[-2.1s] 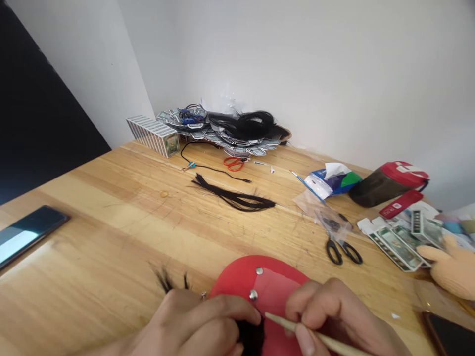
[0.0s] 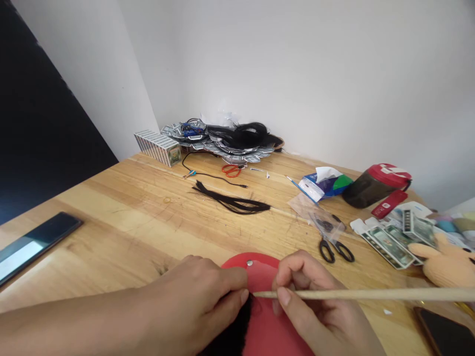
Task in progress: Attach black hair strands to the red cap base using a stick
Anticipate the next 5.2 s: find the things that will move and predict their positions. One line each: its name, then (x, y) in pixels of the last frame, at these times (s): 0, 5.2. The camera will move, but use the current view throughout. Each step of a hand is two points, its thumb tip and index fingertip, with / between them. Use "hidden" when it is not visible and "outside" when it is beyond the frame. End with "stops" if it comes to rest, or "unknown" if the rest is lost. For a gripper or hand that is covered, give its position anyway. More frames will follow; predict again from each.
long wooden hook stick: (364, 295) (346, 283)
left hand: (244, 290)/(240, 320) (226, 271)/(231, 300)

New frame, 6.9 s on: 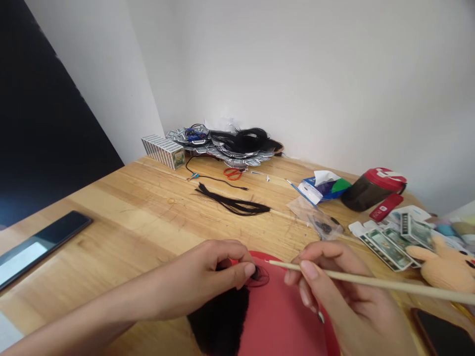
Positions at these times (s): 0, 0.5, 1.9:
long wooden hook stick: (371, 282) (384, 284) hidden
small lock of black hair: (255, 272) (260, 300) (236, 251)
left hand: (257, 265)/(253, 289) (261, 297)/(258, 324) (224, 257)/(242, 256)

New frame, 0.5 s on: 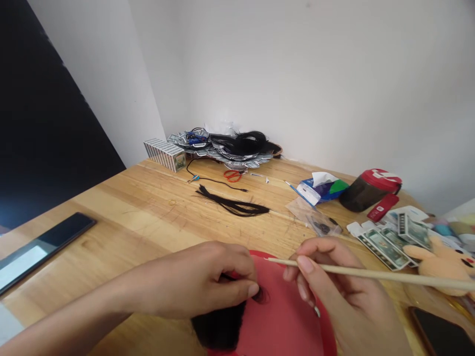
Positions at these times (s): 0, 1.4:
small lock of black hair: (258, 293) (235, 248)
left hand: (259, 290)/(256, 315) (224, 254)/(241, 252)

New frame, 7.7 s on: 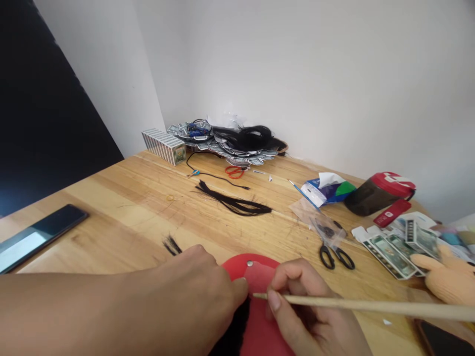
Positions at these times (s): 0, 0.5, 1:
long wooden hook stick: (364, 306) (366, 306) (390, 303)
left hand: (205, 304)/(207, 332) (206, 303)/(213, 320) (228, 289)/(218, 317)

